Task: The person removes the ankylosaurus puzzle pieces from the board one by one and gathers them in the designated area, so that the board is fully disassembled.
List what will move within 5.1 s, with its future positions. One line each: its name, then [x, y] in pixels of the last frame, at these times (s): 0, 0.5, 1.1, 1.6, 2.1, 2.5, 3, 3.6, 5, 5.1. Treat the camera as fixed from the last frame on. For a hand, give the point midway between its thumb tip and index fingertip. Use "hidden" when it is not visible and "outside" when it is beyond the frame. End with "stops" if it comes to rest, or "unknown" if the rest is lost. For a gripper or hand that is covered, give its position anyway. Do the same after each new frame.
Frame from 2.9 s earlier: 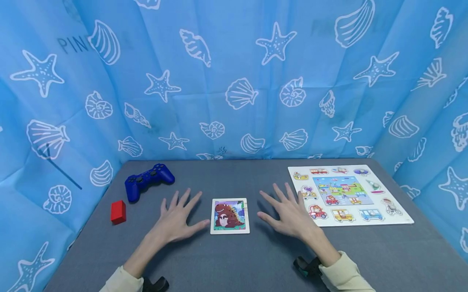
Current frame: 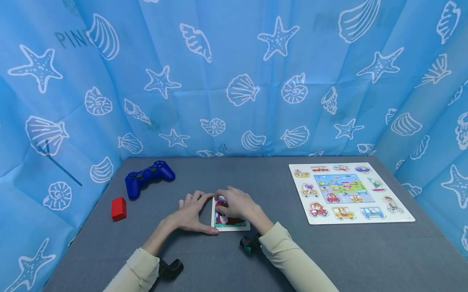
purple and red corner puzzle piece: [221, 200] [221, 201] [221, 201] [221, 201] [221, 201] [221, 201] [221, 200] [222, 201] [252, 189] [252, 189]
right hand: [219, 204] [220, 203] [220, 205] [220, 204] [219, 203] [219, 204] [221, 202] [223, 202] [257, 188] [257, 188]

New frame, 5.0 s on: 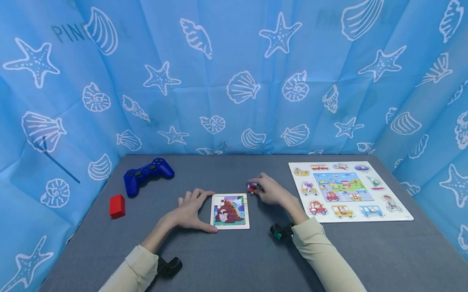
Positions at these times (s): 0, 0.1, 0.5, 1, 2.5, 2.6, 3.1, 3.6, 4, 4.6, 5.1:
right hand: [257, 186] [257, 187] [258, 187] [258, 187] [230, 193] [229, 195] [227, 204] [227, 205] [227, 204] [230, 203] [232, 201]

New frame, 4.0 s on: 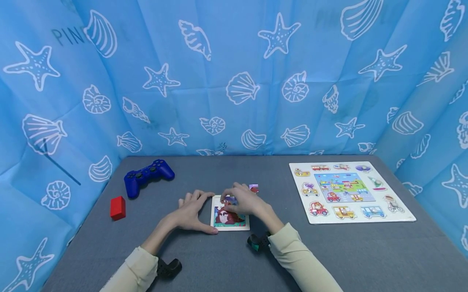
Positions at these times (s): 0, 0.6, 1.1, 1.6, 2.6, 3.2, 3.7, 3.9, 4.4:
purple and brown edge puzzle piece: [230, 200] [230, 199] [230, 200] [230, 200] [230, 200] [230, 198] [244, 194] [253, 193] [269, 189]
right hand: [227, 205] [230, 204] [232, 202] [233, 203] [231, 202] [232, 199] [248, 193] [256, 192] [271, 189]

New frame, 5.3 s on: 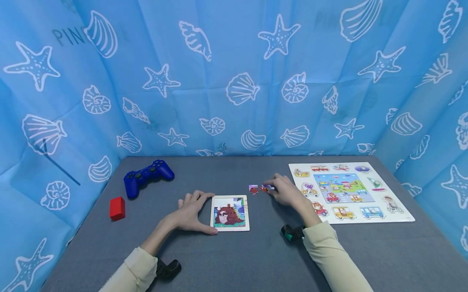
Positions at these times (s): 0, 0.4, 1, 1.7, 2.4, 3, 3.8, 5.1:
right hand: [270, 188] [270, 188] [265, 187] [248, 196] [238, 208] [240, 208] [239, 208] [242, 202]

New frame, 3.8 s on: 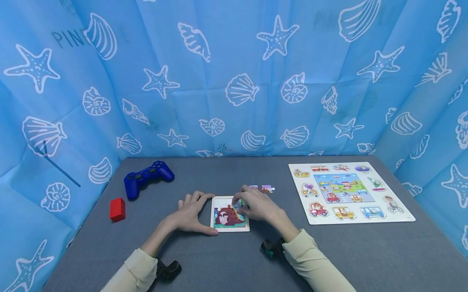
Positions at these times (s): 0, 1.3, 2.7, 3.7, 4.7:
green and white corner puzzle piece: [239, 204] [240, 202] [276, 187] [281, 189] [280, 189]
right hand: [240, 209] [242, 203] [278, 186] [283, 189] [283, 189]

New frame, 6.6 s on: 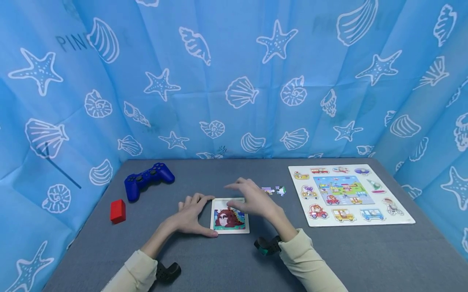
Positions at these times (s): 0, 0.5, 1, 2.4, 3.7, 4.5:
blue and maroon edge puzzle piece: [220, 216] [220, 216] [219, 213] [220, 212] [229, 207] [255, 206]
right hand: [230, 196] [219, 206] [219, 214] [221, 216] [232, 208] [256, 207]

